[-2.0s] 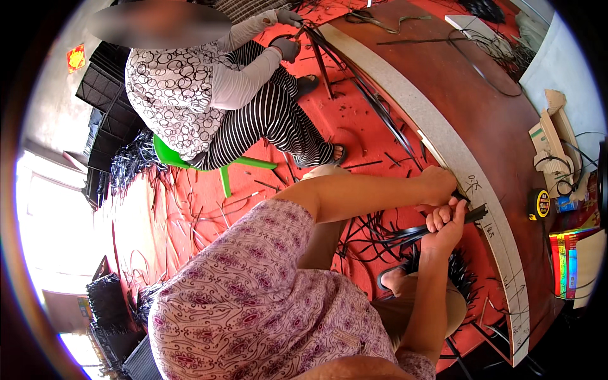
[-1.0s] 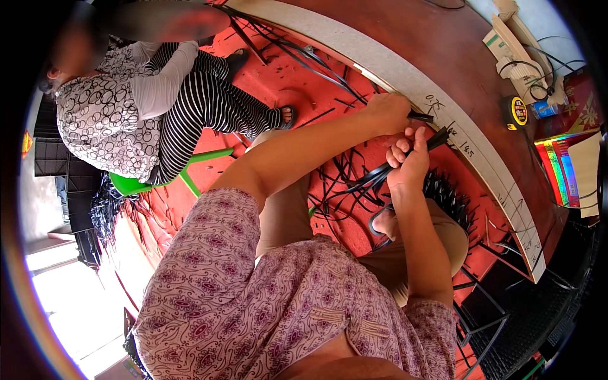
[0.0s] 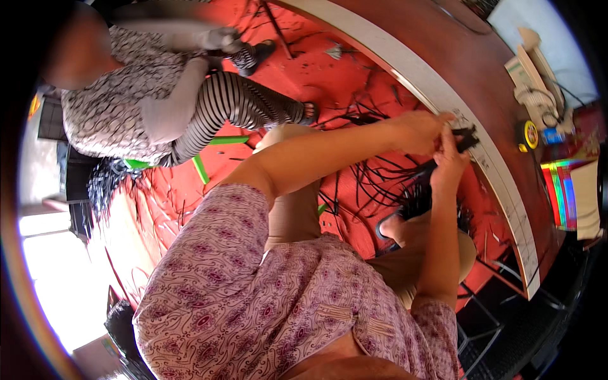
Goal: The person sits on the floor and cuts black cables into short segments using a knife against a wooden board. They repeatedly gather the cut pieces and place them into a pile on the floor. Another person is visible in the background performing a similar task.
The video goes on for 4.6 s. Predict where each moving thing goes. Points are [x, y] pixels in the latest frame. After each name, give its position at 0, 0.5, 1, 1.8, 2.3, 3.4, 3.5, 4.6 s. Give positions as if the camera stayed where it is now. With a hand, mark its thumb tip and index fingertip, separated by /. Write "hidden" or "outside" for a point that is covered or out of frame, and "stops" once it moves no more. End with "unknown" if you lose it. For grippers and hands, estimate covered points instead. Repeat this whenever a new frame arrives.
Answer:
thick bundle of cut black strips: [432, 163] [420, 154] [409, 153] [421, 172] [428, 181] [420, 182] [420, 182] [413, 149]
thin bunch of long black strips: [366, 116] hidden hidden [302, 107] [343, 56] [357, 81] [358, 84] hidden
left hand: [437, 154]/[450, 118] [432, 146]/[424, 146] [264, 40]/[244, 8] [401, 169]/[390, 162] [431, 137]/[424, 132] [441, 149]/[432, 147] [443, 148]/[433, 146] [384, 87]/[372, 70]
right hand: [450, 126]/[449, 136] [454, 107]/[441, 121] [448, 110]/[436, 128] [468, 146]/[455, 154] [472, 155]/[460, 163] [466, 154]/[453, 164] [467, 154]/[455, 163] [426, 107]/[420, 119]

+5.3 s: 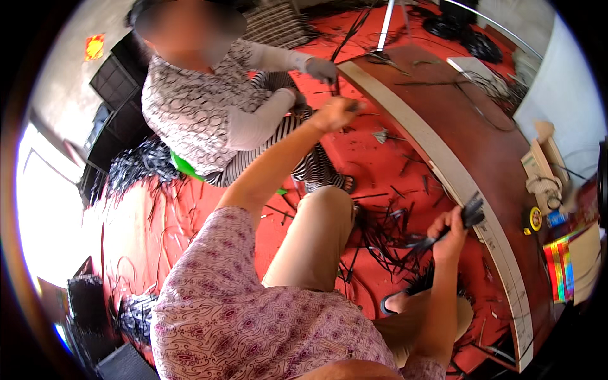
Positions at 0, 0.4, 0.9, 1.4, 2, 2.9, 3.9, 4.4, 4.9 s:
thick bundle of cut black strips: [429, 241] [455, 249] [470, 261] [459, 263] [456, 259] [443, 235] [461, 235] [477, 258] [472, 262]
thin bunch of long black strips: [339, 93] [390, 170] [399, 154] [400, 146] [397, 138] hidden [343, 80] [400, 142] [404, 146]
left hand: [364, 111]/[363, 108] [427, 229]/[426, 224] [449, 215]/[442, 213] [450, 219]/[445, 218] [450, 222]/[447, 219] [452, 206]/[455, 210] [379, 97]/[369, 111] [464, 206]/[451, 206] [462, 222]/[465, 216]
right hand: [462, 207]/[452, 224] [502, 217]/[488, 232] [519, 243]/[504, 254] [509, 240]/[495, 251] [505, 235]/[491, 246] [439, 205]/[449, 195] [493, 205]/[483, 207] [525, 235]/[514, 240] [511, 235]/[502, 239]

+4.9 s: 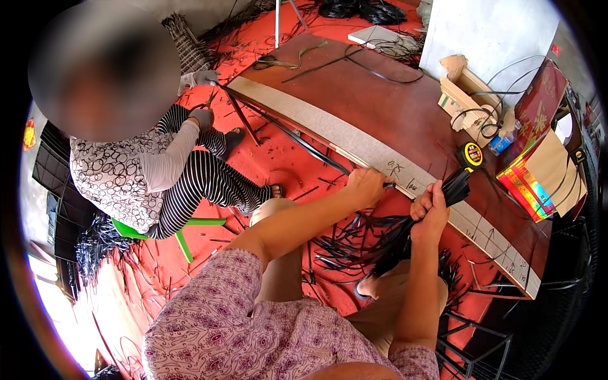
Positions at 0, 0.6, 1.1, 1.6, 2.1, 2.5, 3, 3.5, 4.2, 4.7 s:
thick bundle of cut black strips: [407, 226] [396, 226] [399, 223] [391, 230] [383, 228] [365, 218] [356, 210] [357, 204] [382, 216] [398, 224]
thin bunch of long black strips: [296, 140] [298, 136] [301, 143] [295, 140] [328, 187] [297, 165] [259, 138] [225, 114] [279, 168] [297, 135]
left hand: [387, 188]/[389, 180] [386, 192]/[396, 184] [391, 192]/[395, 187] [385, 189]/[395, 184] [389, 161]/[384, 170] [372, 157]/[371, 159] [232, 140]/[187, 112] [224, 111]/[223, 104] [372, 204]/[360, 201] [397, 191]/[384, 190]
right hand: [441, 182]/[432, 190] [432, 179]/[424, 187] [434, 178]/[426, 187] [423, 179]/[417, 187] [402, 173]/[399, 181] [352, 191]/[357, 178] [357, 162]/[357, 172] [383, 163]/[381, 182] unknown

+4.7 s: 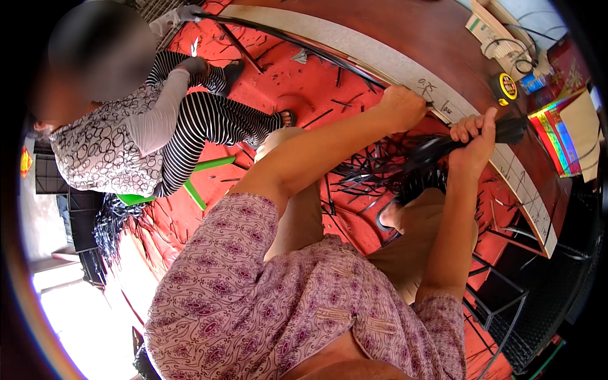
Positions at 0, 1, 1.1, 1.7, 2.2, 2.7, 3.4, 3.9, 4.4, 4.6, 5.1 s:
thick bundle of cut black strips: [439, 147] [433, 158] [432, 161] [431, 155] [406, 150] [382, 152] [389, 146] [389, 147] [386, 146] [385, 149] [388, 151]
thin bunch of long black strips: [313, 49] [304, 54] [312, 54] [355, 106] hidden hidden hidden hidden hidden hidden hidden
left hand: [431, 113]/[415, 110] [432, 122]/[416, 121] [433, 121]/[417, 120] [437, 115]/[431, 111] [417, 94]/[416, 91] [398, 88]/[403, 87] [409, 84]/[404, 91] [410, 87]/[405, 93] [408, 82]/[405, 92] [406, 85]/[406, 93] [404, 90]/[404, 97]
right hand: [497, 110]/[481, 128] [484, 121]/[469, 140] [484, 121]/[469, 139] [470, 107]/[459, 117] [396, 115]/[400, 105] [381, 104]/[382, 97] [395, 97]/[398, 90] [400, 95]/[401, 92] [395, 94]/[399, 89] [391, 97]/[395, 89] [391, 99]/[391, 95]

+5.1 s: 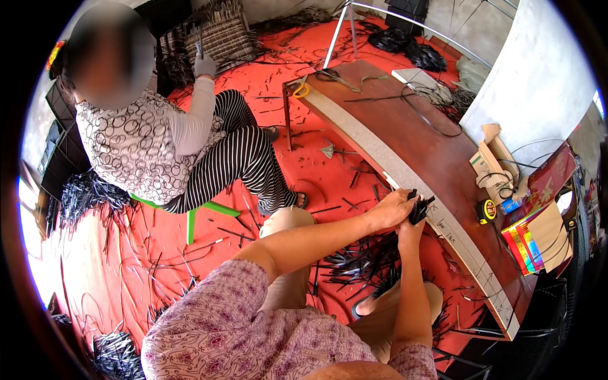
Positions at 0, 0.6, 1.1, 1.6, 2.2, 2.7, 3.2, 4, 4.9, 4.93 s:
thick bundle of cut black strips: [389, 244] [389, 240] [389, 241] [389, 240] [390, 240] [389, 241] [388, 238] [399, 236] [415, 230] [416, 231]
thin bunch of long black strips: hidden hidden hidden hidden hidden hidden hidden [388, 163] [382, 174] [382, 175]
left hand: [414, 201]/[412, 207] [419, 199]/[412, 203] [420, 199]/[412, 204] [419, 197]/[410, 203] [418, 195]/[410, 204] [418, 196]/[411, 205] [321, 226]/[299, 194] [412, 183]/[399, 199] [421, 203]/[411, 200] [421, 203]/[411, 200]
right hand: [402, 206]/[402, 203] [407, 204]/[409, 201] [408, 204]/[409, 202] [408, 203]/[410, 202] [406, 205]/[408, 199] [407, 204]/[409, 199] [405, 200]/[405, 205] [422, 201]/[421, 205] [438, 200]/[442, 201] [438, 200]/[442, 201]

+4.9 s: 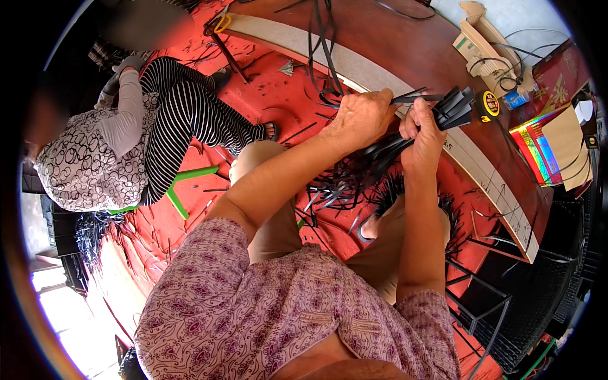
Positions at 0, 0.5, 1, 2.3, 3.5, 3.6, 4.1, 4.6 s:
thick bundle of cut black strips: [394, 147] [392, 148] [390, 151] [375, 152] [373, 150] [373, 152] [384, 152] [380, 152]
thin bunch of long black strips: [333, 81] [332, 79] [326, 61] [321, 53] [316, 52] stops
left hand: [396, 107]/[382, 105] [392, 110]/[378, 107] [388, 118]/[379, 112] [390, 110]/[376, 112] [388, 113]/[375, 109] [388, 114]/[374, 110] [391, 121]/[376, 118] [387, 121]/[374, 117]
right hand: [417, 101]/[425, 101] [419, 99]/[415, 105] [419, 98]/[418, 112] [401, 96]/[402, 105] [402, 91]/[404, 108] [401, 92]/[400, 103] [410, 98]/[403, 91] [403, 97]/[400, 102]

